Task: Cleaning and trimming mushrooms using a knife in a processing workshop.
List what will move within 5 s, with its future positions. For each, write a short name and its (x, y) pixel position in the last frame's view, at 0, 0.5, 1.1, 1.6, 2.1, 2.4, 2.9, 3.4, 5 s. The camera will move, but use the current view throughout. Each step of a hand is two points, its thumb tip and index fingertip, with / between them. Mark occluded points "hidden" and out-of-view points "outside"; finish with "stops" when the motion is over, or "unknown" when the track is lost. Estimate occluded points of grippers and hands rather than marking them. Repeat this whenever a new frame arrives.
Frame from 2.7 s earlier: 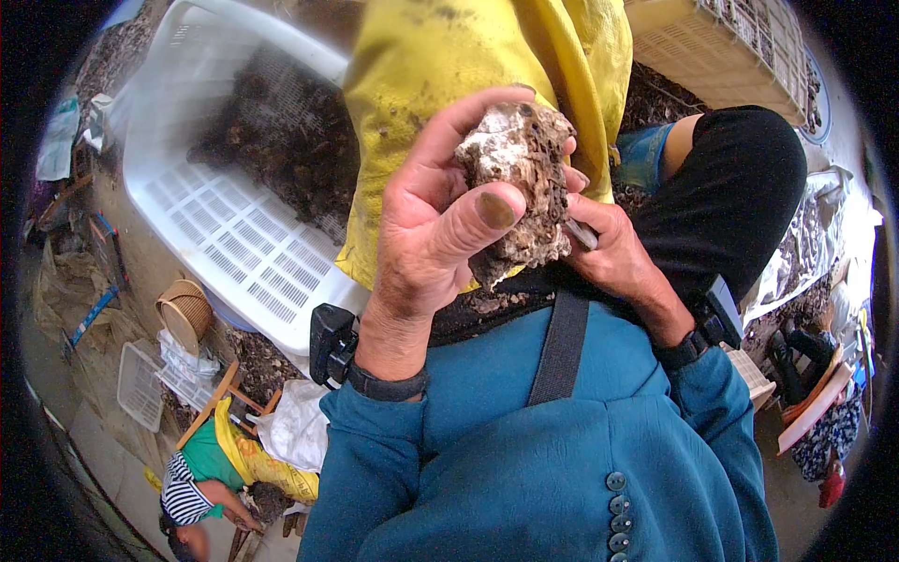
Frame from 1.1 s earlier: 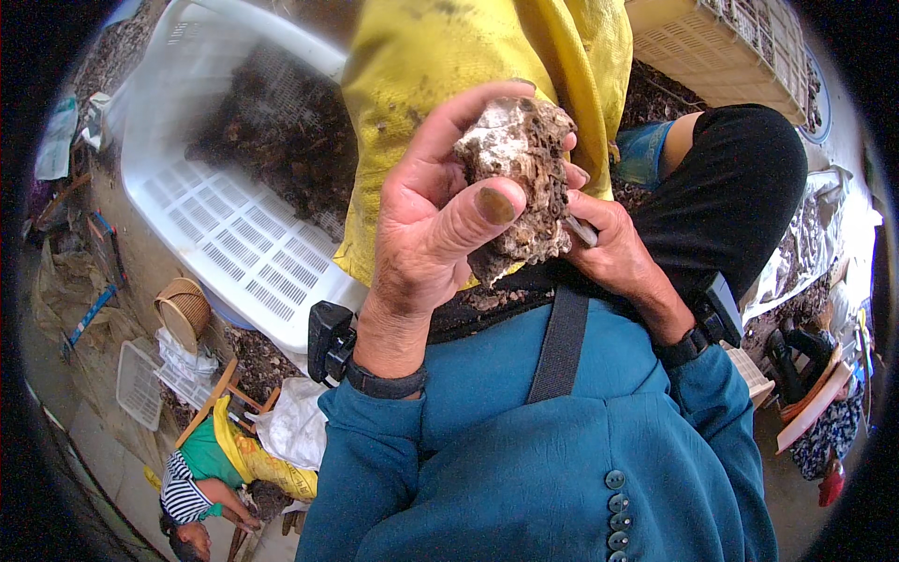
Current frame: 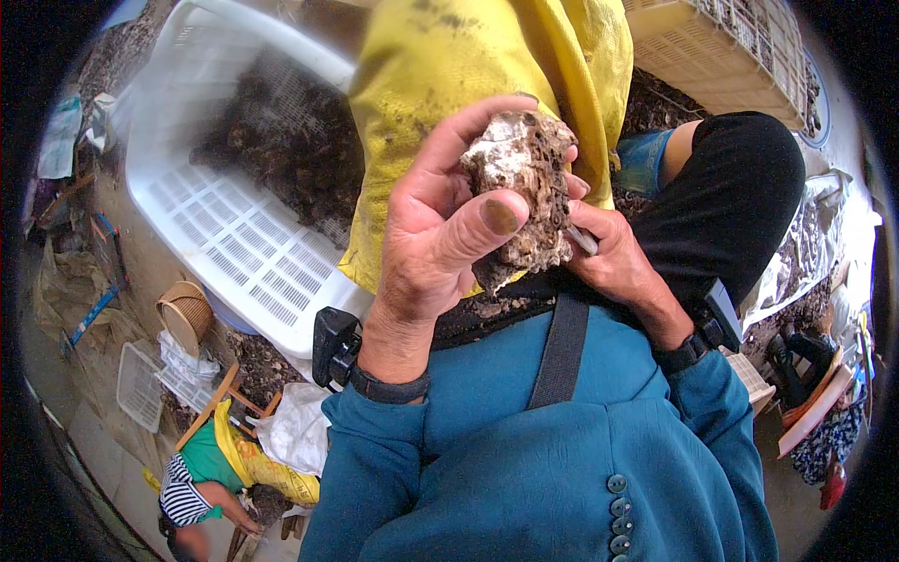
dirt-covered white and brown mushroom: hidden hidden hidden hidden (510, 208) (479, 218) (397, 255) (411, 222) hidden
small trimming knife: (582, 239) (584, 238) (584, 239) (575, 237) (568, 236) (548, 239) (551, 223) (554, 213) (548, 220)

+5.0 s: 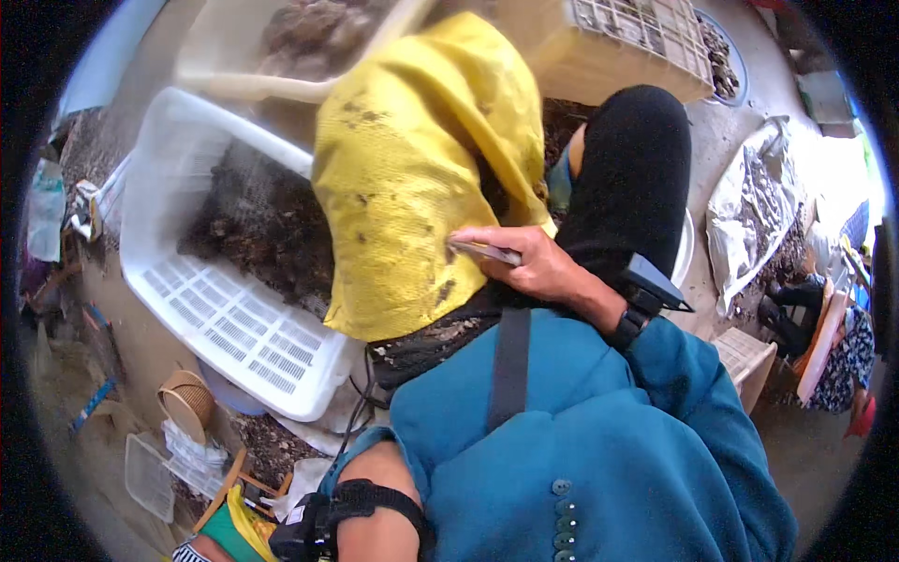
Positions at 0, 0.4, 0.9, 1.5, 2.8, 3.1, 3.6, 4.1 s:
small trimming knife: (485, 251) (482, 253) (486, 252) (583, 228) (594, 198) (585, 195) (574, 187) (568, 190)
white slotted plastic basket: (242, 250) (242, 250) (242, 250) (242, 250) (243, 278) (250, 272) (259, 263) (271, 248)
right hand: (485, 263)/(454, 238) (481, 264)/(452, 243) (484, 267)/(453, 243) (541, 251)/(528, 226) (552, 232)/(560, 171) (545, 235)/(558, 169) (545, 232)/(551, 174) (544, 233)/(545, 184)

